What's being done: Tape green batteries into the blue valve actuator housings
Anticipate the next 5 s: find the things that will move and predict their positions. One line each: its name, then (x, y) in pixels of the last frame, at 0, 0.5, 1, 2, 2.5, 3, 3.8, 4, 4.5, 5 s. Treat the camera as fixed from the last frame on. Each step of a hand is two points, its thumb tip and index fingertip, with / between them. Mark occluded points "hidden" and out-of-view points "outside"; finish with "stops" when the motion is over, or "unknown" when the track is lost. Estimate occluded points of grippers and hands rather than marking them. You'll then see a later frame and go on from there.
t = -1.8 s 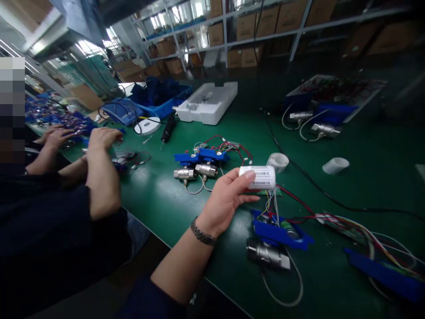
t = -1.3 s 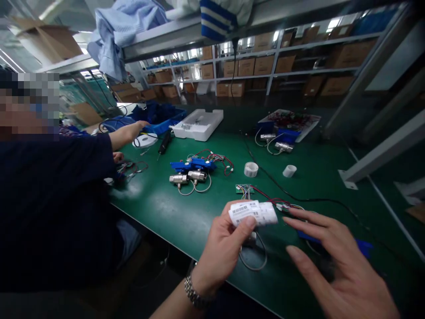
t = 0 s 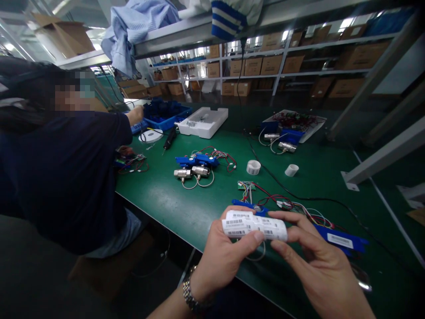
roll of white barcode labels: (254, 226) (259, 225) (258, 224) (264, 228) (264, 228) (266, 229) (257, 227) (255, 224) (248, 225) (246, 235)
left hand: (266, 234)/(255, 218) (256, 222)/(253, 216) (251, 220)/(250, 216) (253, 219)/(253, 217) (251, 220)/(252, 218) (266, 233)/(256, 220) (264, 227)/(258, 221) (261, 225)/(255, 219) (262, 229)/(254, 219) (270, 251)/(256, 230)
right hand: (272, 237)/(271, 244) (268, 235)/(264, 225) (270, 232)/(267, 219) (264, 235)/(267, 220) (266, 237)/(268, 222) (269, 237)/(270, 222) (264, 232)/(258, 221) (270, 229)/(271, 216) (275, 230)/(266, 225) (277, 241)/(272, 244)

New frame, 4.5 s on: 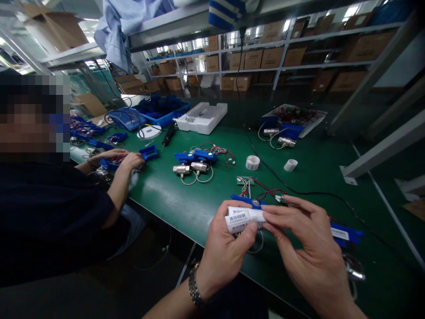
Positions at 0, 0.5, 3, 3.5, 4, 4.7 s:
roll of white barcode labels: (246, 220) (244, 230) (275, 161) stops
small barcode sticker: hidden hidden hidden hidden (280, 204) (267, 235)
blue valve actuator with metal valve: (247, 203) (247, 203) (246, 199) (247, 203) (243, 211) (256, 219)
left hand: (259, 223)/(252, 213) (267, 244)/(253, 224) (234, 225)/(237, 193) (234, 226)/(238, 192) (227, 233)/(238, 197) (257, 236)/(253, 231)
right hand: (272, 223)/(263, 219) (273, 235)/(269, 237) unknown

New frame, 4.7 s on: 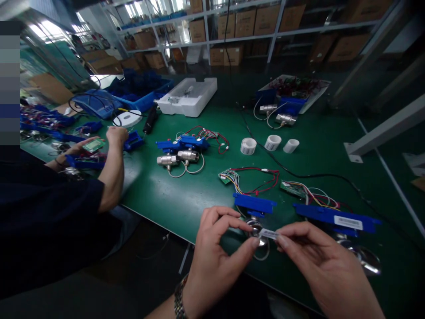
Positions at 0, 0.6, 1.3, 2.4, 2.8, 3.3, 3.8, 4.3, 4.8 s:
small barcode sticker: (269, 234) (257, 230) (252, 222) (255, 205) (255, 204) (253, 203) (255, 204) hidden hidden
blue valve actuator with metal valve: (254, 214) (254, 214) (254, 214) (254, 214) (254, 214) (254, 213) (257, 209) (235, 217) (232, 213)
blue valve actuator with metal valve: (342, 230) (342, 230) (342, 230) (342, 230) (342, 230) (342, 230) (342, 230) (307, 243) (301, 237)
left hand: (257, 239)/(252, 232) (246, 228)/(243, 233) (241, 219)/(240, 225) (243, 204)/(243, 208) (243, 204)/(242, 207) (240, 202)/(233, 191) (280, 230)/(273, 194) (232, 222)/(218, 194) (242, 235)/(230, 197)
right hand: (277, 237)/(275, 238) (269, 232)/(267, 222) (262, 225)/(264, 236) (262, 210)/(266, 218) (260, 210)/(267, 219) (251, 198)/(275, 203) (362, 237)/(399, 221) (287, 251)/(300, 225) (302, 254)/(323, 217)

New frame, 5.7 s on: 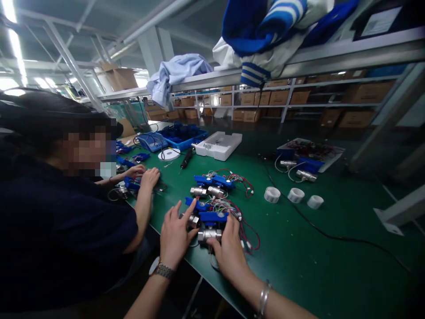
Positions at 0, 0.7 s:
blue valve actuator with metal valve: (195, 212) (203, 222)
left hand: (192, 226)/(194, 201) (252, 264)/(252, 240)
right hand: (213, 236)/(226, 213) outside

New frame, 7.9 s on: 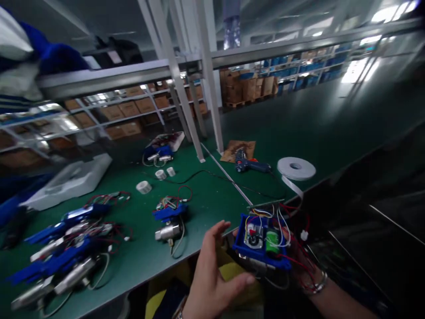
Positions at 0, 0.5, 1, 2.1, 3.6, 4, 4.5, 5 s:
blue valve actuator with metal valve: hidden (232, 263) (220, 237) (199, 202) stops
green battery with wires: hidden hidden hidden (166, 203) (176, 208) (189, 207) (189, 227) (180, 206)
large white foam tape roll: (296, 167) (296, 167) (296, 167) hidden (283, 154) (198, 169) (187, 162) (176, 172)
left hand: (251, 278)/(225, 226) (240, 295)/(216, 245) (225, 248)/(203, 228) (175, 228)/(186, 217) (180, 197)/(178, 207) (197, 199)/(201, 196) (203, 222)/(202, 230) (185, 204)/(184, 203)

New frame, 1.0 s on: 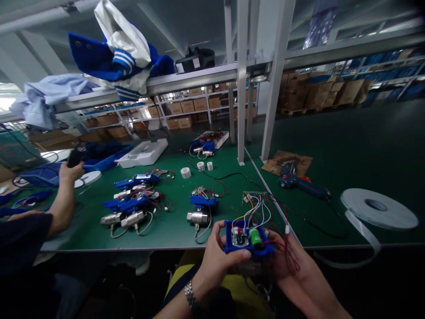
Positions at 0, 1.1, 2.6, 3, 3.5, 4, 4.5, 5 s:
blue valve actuator with metal valve: (248, 242) (231, 200) stops
green battery with wires: hidden (204, 190) (212, 197) (224, 201) (220, 218) (216, 196) stops
large white foam tape roll: (378, 208) hidden (361, 180) (247, 169) (237, 159) (226, 166) (226, 169) (218, 167)
left hand: (253, 253)/(232, 225) (209, 214)/(218, 209) (219, 188)/(213, 197) (235, 196)/(237, 194) (236, 219)/(232, 227) (222, 196)/(219, 195) (222, 197)/(210, 197) (219, 192)/(215, 195)
right hand: (284, 230)/(261, 230) (235, 180)/(229, 180) (363, 206)/(373, 195) (253, 198)/(255, 196) (251, 189)/(252, 174) (242, 199)/(229, 186) (239, 203)/(224, 192) (230, 202)/(220, 189)

